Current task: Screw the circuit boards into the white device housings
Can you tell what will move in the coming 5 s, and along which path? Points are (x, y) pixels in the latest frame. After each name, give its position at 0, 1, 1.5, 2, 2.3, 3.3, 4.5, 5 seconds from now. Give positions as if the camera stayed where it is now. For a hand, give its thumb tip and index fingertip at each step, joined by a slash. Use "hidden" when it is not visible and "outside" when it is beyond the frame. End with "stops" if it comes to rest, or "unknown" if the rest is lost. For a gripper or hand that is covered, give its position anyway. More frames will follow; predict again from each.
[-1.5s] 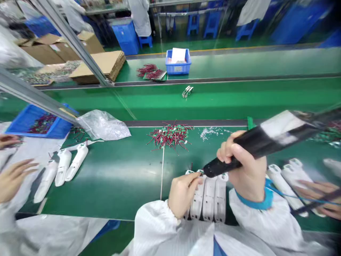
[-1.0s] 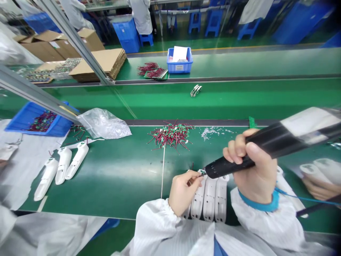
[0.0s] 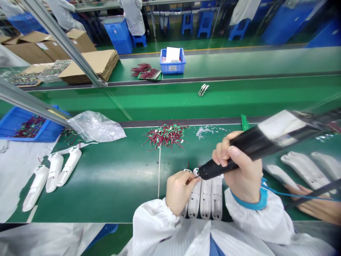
black electric screwdriver: (258, 142) (224, 138) (240, 119) (250, 119) (272, 129) (256, 140) (221, 141) (219, 141)
left hand: (198, 178)/(197, 184) (202, 200)/(208, 194) (187, 182)/(188, 191) (186, 180)/(190, 184) (192, 176)/(193, 167) (193, 174)/(195, 177) (188, 180)/(193, 186) (186, 178)/(190, 183)
right hand: (227, 147)/(231, 138) (203, 142)/(207, 135) (222, 116)/(234, 112) (233, 113)/(244, 110) (260, 126)/(258, 120) (228, 144)/(230, 134) (199, 145)/(204, 137) (197, 145)/(202, 139)

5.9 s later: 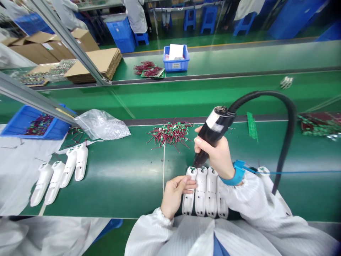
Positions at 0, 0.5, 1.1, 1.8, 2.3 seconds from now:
black electric screwdriver: (212, 133) (228, 132) (249, 137) (221, 136) (216, 137)
left hand: (189, 175)/(192, 178) (188, 174)/(193, 179) (189, 170)/(196, 178) (193, 176)/(202, 180) (191, 174)/(200, 180)
right hand: (194, 138)/(196, 132) (205, 139)/(208, 129) (220, 143)/(222, 133) (199, 140)/(203, 134) (195, 141)/(200, 137)

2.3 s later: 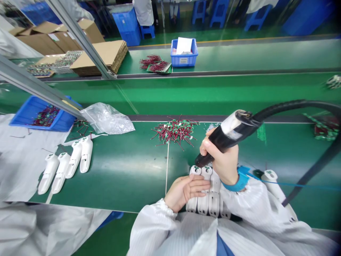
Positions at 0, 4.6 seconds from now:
white device housing: (48, 174) (87, 160)
left hand: (194, 173)/(204, 179) (125, 149)/(109, 146)

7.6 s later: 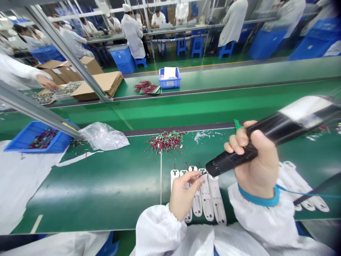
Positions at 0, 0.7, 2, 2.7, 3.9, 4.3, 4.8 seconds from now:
black electric screwdriver: (264, 137) (265, 139) (227, 137) (248, 137) (254, 138) (240, 140) (241, 139)
left hand: (201, 179)/(202, 174) (199, 179)/(203, 180) (208, 191)/(214, 193) (204, 190)/(206, 190) (218, 198)/(222, 199) (223, 206)/(226, 211) (222, 203)/(225, 207)
right hand: (254, 132)/(249, 126) (250, 137)/(247, 130) (208, 138)/(213, 136) (225, 140)/(227, 134) (232, 139)/(236, 135) (222, 139)/(226, 138) (225, 138)/(229, 135)

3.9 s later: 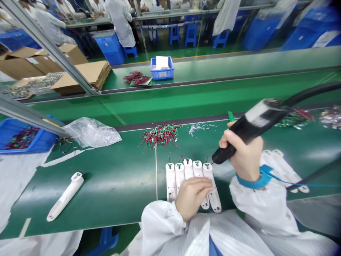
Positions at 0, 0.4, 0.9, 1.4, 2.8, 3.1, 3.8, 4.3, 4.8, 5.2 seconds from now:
black electric screwdriver: (247, 129) (233, 131) (235, 131) (254, 136) (230, 133) (227, 133) (211, 111) (262, 123) (255, 127) (254, 129)
left hand: (212, 188)/(216, 189) (216, 195)/(219, 200) (216, 193)/(219, 196) (209, 181)/(210, 182) (215, 194)/(219, 189) (214, 194)/(218, 188) (210, 194)/(215, 189) (201, 172)/(197, 162) (198, 169)/(201, 170) (195, 171)/(200, 174)
right hand: (226, 131)/(230, 127) (216, 131)/(220, 130) (219, 131)/(222, 127) (233, 141)/(231, 132) (212, 134)/(216, 132) (210, 135)/(214, 130) (198, 110)/(206, 104) (239, 123)/(239, 116) (236, 126)/(236, 120) (234, 128)/(235, 122)

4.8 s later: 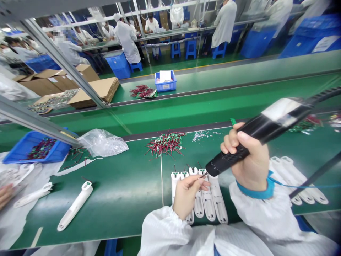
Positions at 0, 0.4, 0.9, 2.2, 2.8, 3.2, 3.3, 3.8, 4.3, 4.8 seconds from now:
black electric screwdriver: (256, 135) (254, 137) (256, 137) (208, 136) (239, 142) (246, 141) (247, 141) (250, 142) (242, 143) (211, 142)
left hand: (204, 177)/(207, 178) (201, 180)/(206, 182) (201, 182)/(205, 185) (209, 190)/(214, 195) (203, 187)/(206, 186) (200, 185)/(204, 183) (200, 185)/(205, 183) (199, 184)/(203, 184) (197, 184)/(201, 184) (192, 187)/(197, 184)
right hand: (237, 134)/(237, 128) (235, 136)/(236, 130) (234, 136)/(235, 130) (193, 139)/(197, 136) (218, 146)/(219, 138) (222, 146)/(224, 138) (224, 145)/(225, 138) (226, 146)/(227, 139) (220, 147)/(221, 139) (192, 147)/(195, 140)

